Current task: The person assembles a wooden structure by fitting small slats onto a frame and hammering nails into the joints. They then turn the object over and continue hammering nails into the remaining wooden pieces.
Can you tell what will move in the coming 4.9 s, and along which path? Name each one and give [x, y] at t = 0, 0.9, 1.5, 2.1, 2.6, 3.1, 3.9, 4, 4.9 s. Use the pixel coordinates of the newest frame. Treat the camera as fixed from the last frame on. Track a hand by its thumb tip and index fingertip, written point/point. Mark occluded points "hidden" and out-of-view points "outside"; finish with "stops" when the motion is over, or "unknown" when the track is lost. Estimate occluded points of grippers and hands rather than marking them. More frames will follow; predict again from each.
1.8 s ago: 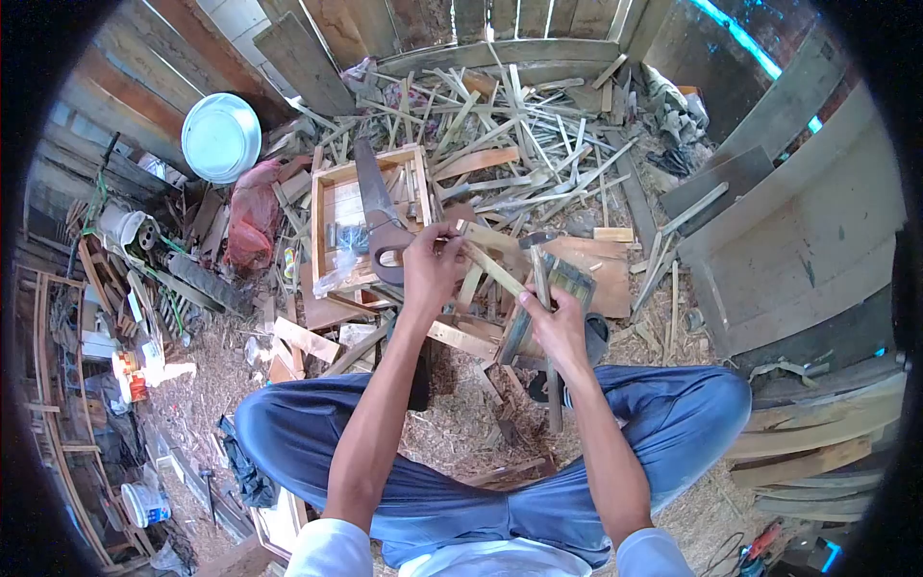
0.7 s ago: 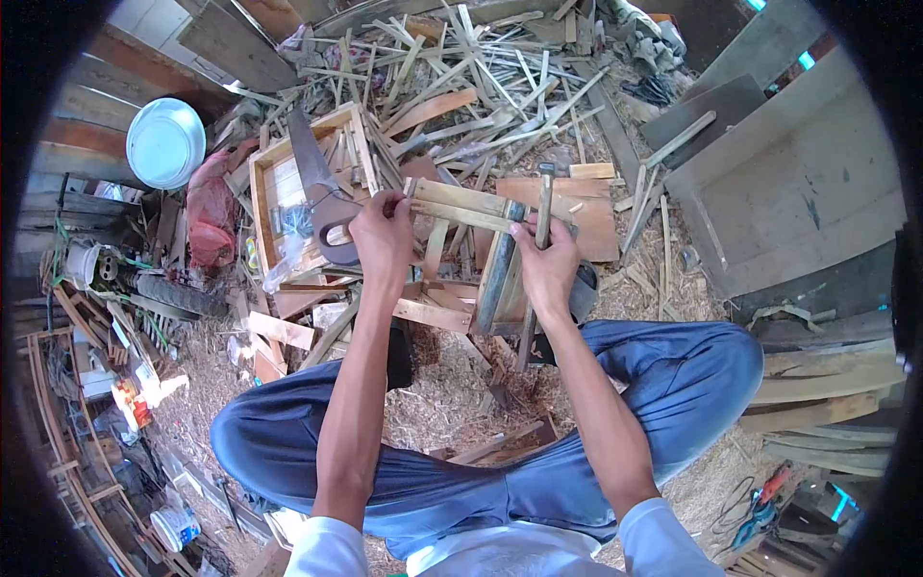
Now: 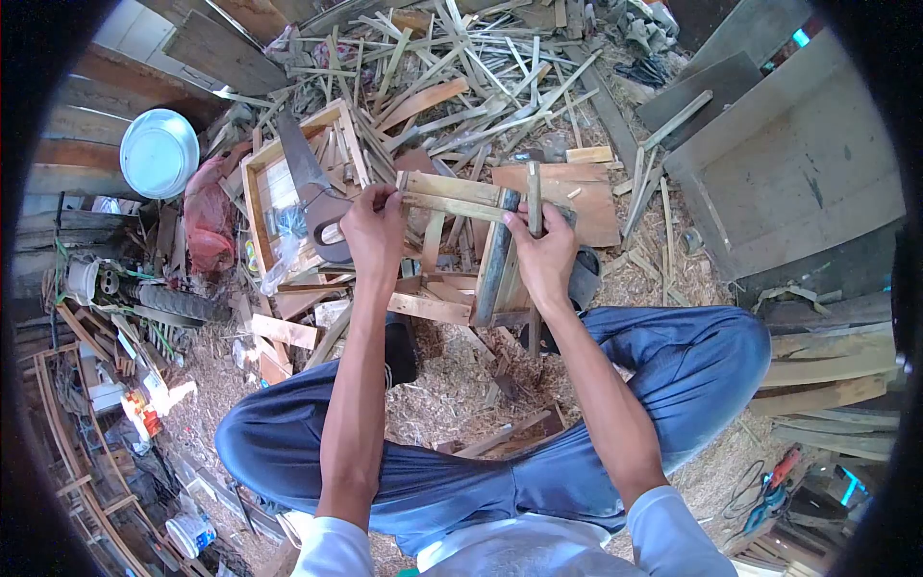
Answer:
hammer with wooden handle: [535, 242] [535, 240] [536, 244] [536, 244] [537, 245] [542, 255] [554, 269] [545, 272] [540, 268]
left hand: [394, 191]/[390, 187] [411, 192]/[409, 189] [483, 203]/[478, 194] [491, 210]/[489, 200] stops
right hand: [510, 212]/[522, 204] [515, 214]/[522, 207] [517, 216]/[525, 208] [517, 215]/[526, 209] [517, 214]/[523, 209] [526, 213]/[526, 207] [547, 284]/[557, 264] [543, 284]/[554, 267] [538, 283]/[549, 271]

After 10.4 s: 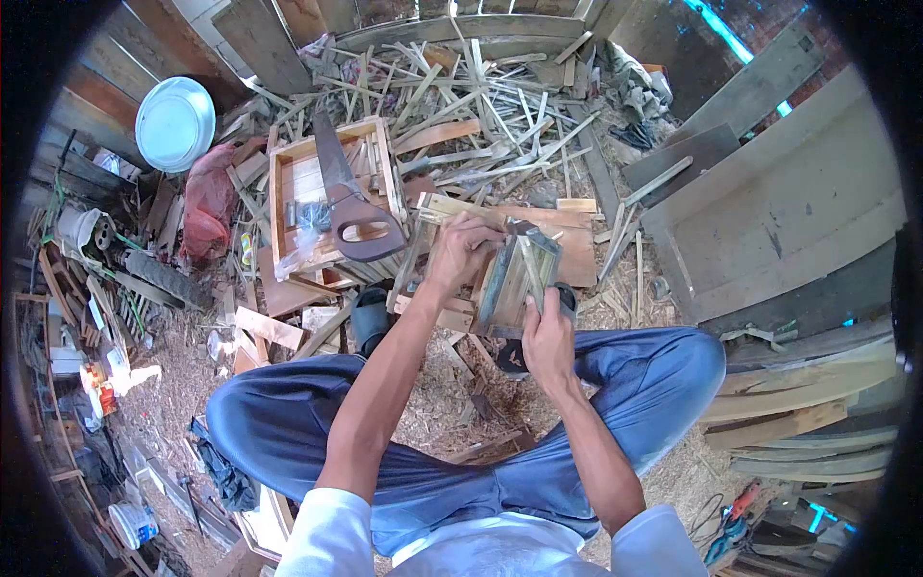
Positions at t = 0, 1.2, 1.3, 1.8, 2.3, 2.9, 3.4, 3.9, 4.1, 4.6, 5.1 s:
thin pale wooden slat: [463, 225] [464, 227] [465, 229] [480, 232] [479, 232] [482, 233] [481, 233] [479, 233] [478, 232] [477, 225] [477, 221]
left hand: [490, 249]/[500, 236] [497, 244]/[502, 229] [497, 249]/[502, 225] [495, 244]/[494, 218] [492, 242]/[489, 224] [489, 241]/[489, 221] [490, 241]/[489, 221] [488, 239]/[487, 219] [486, 238]/[487, 219] [488, 227]/[485, 210] [484, 225]/[483, 209]
right hand: [529, 300]/[539, 297] [541, 294]/[550, 289] [541, 295]/[550, 289] [530, 299]/[540, 296] [537, 298]/[545, 293] [529, 301]/[537, 297] [528, 297]/[535, 299] [529, 293]/[535, 290] [526, 294]/[533, 297] [527, 275]/[520, 292] [522, 271]/[521, 288]

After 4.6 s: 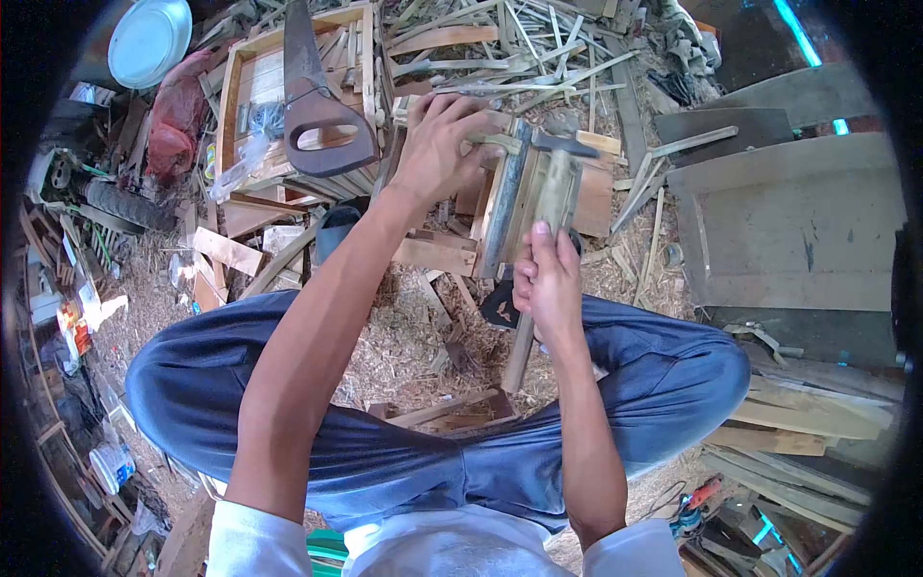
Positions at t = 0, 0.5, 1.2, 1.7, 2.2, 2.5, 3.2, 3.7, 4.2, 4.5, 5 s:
hammer with wooden handle: [544, 238] [546, 234] [544, 220] [555, 213] [564, 210] [563, 210] [540, 217] [534, 213] [544, 217] [530, 212] [535, 212]
right hand: [541, 218]/[527, 240] [534, 212]/[528, 233] [534, 221]/[545, 226] [547, 217]/[557, 221] [541, 220]/[553, 223] [538, 221]/[549, 221] stops

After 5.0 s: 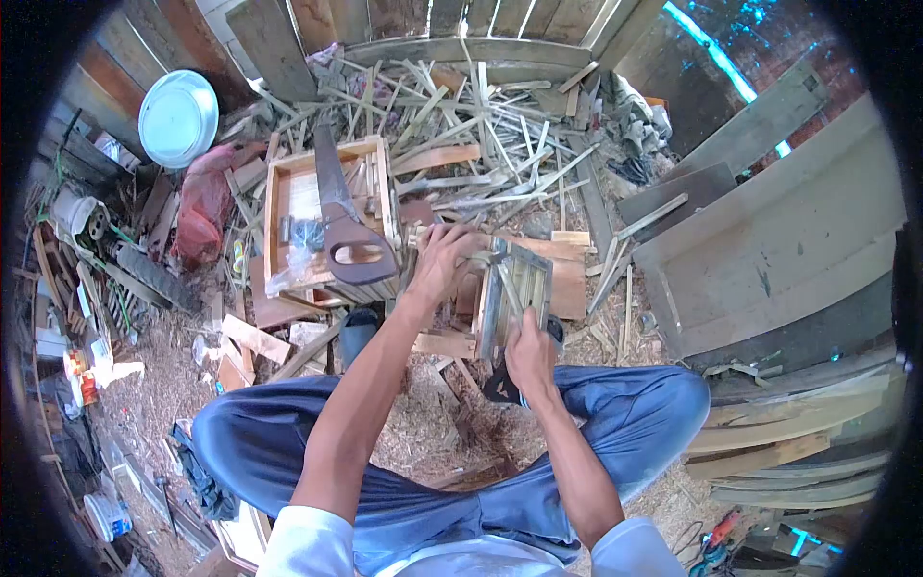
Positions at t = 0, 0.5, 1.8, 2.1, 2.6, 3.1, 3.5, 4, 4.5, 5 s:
hammer with wooden handle: [516, 306] [529, 312] [531, 330] [528, 330] [537, 327] [493, 324] [491, 324] [505, 313] [544, 314] [544, 312]
small wooden slatted frame structure: [475, 296] [476, 301] [489, 309] [488, 309] [490, 310] [491, 309] [493, 312] [491, 309] [476, 299] [471, 293]
thin pale wooden slat: [473, 255] [476, 257] [507, 281] [504, 287] [503, 282] [507, 282] [507, 281] [510, 280] [471, 265] [457, 256]
left hand: [470, 263]/[484, 241] [479, 266]/[478, 241] [449, 270]/[451, 250] [446, 275]/[447, 257] [446, 270]/[443, 250] [451, 264]/[441, 254] [448, 265]/[442, 262] [447, 265]/[443, 254] [415, 255]/[411, 245] [406, 246]/[406, 236]
right hand: [515, 317]/[525, 315] [508, 309]/[527, 315] [504, 322]/[530, 317] [502, 323]/[529, 318] [529, 311]/[530, 315] [493, 331]/[501, 332] [489, 338]/[499, 335] [507, 330]/[513, 330] [540, 314]/[543, 317] [535, 318]/[543, 323]

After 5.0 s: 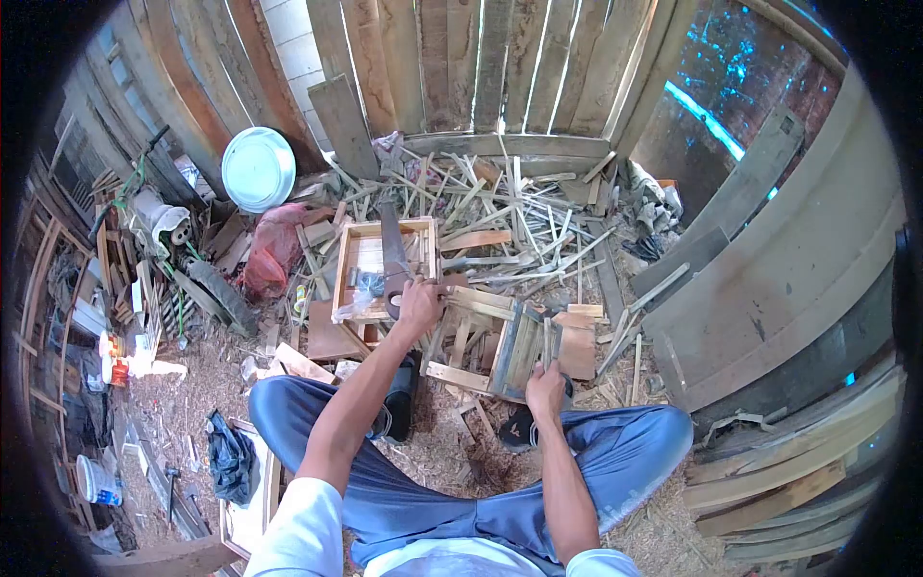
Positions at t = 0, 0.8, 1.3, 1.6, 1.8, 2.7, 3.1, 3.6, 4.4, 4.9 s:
hammer with wooden handle: [547, 356] [543, 363] [497, 351] [413, 294] [386, 286] [379, 285] [384, 288] [407, 289] [475, 317] [501, 345]
left hand: [443, 299]/[444, 292] [447, 306]/[447, 297] [381, 305]/[384, 301] [369, 286]/[366, 283] [367, 280]/[369, 282] [366, 285]/[363, 284] [358, 273]/[353, 275] [392, 265]/[392, 263] [434, 282]/[435, 285] [440, 296]/[438, 291]
right hand: [539, 360]/[547, 366] [537, 362]/[544, 364] [484, 352]/[492, 352] [403, 301]/[410, 303] [377, 287]/[384, 291] [369, 283]/[377, 280] [371, 280]/[379, 282] [395, 276]/[397, 278] [460, 308]/[463, 312] [492, 338]/[494, 340]

